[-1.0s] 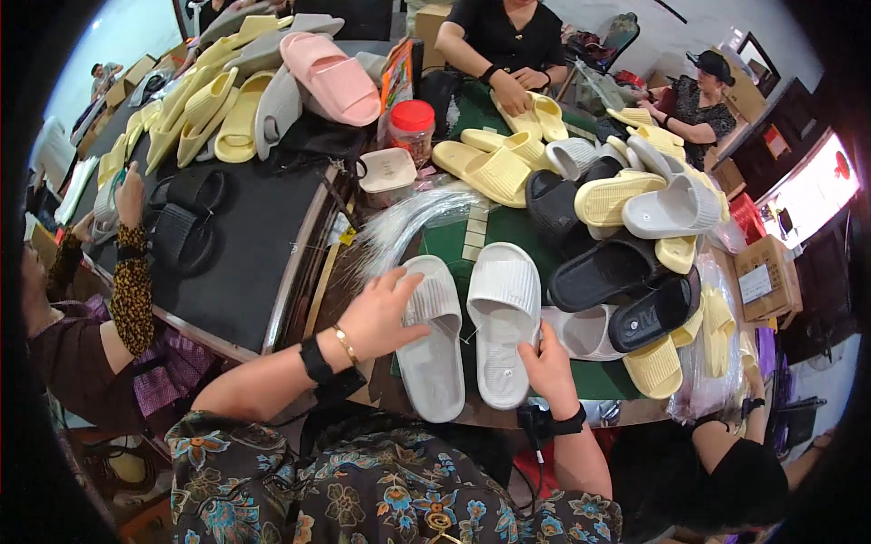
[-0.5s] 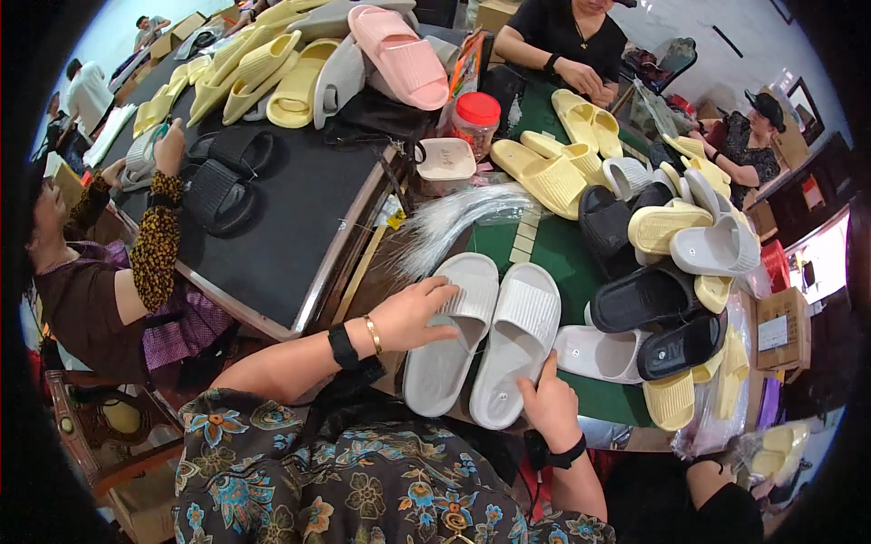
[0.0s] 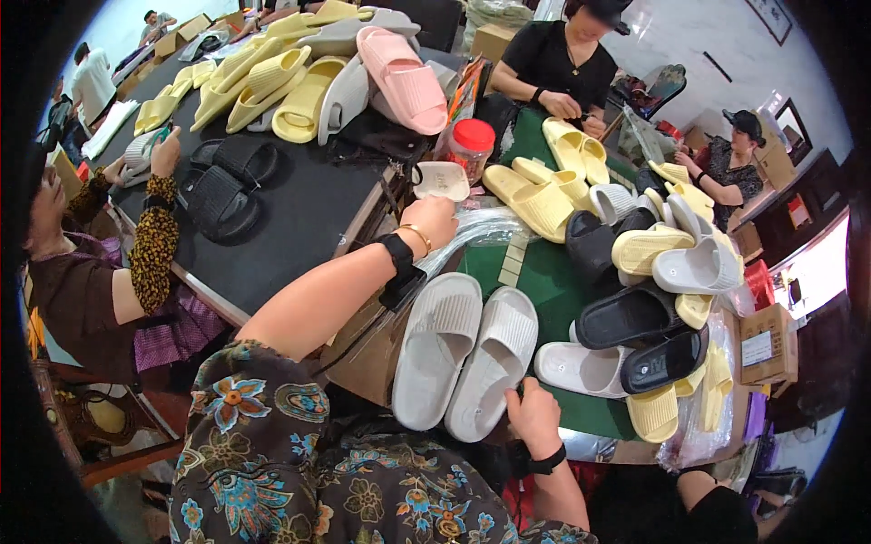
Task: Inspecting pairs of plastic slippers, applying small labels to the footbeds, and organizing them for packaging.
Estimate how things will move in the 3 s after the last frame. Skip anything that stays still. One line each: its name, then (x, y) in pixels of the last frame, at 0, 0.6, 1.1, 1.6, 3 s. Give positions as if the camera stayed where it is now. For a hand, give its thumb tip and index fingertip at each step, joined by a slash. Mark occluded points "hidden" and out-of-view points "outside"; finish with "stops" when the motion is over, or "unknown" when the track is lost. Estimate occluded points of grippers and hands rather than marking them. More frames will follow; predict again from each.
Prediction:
left hand: (455, 224)/(446, 220) (459, 199)/(456, 199) (373, 94)/(381, 97) (481, 324)/(483, 321) (484, 367)/(492, 353)
right hand: (510, 392)/(525, 393) (516, 381)/(524, 373) (523, 377)/(531, 370) (488, 344)/(503, 313) (575, 376)/(553, 384)

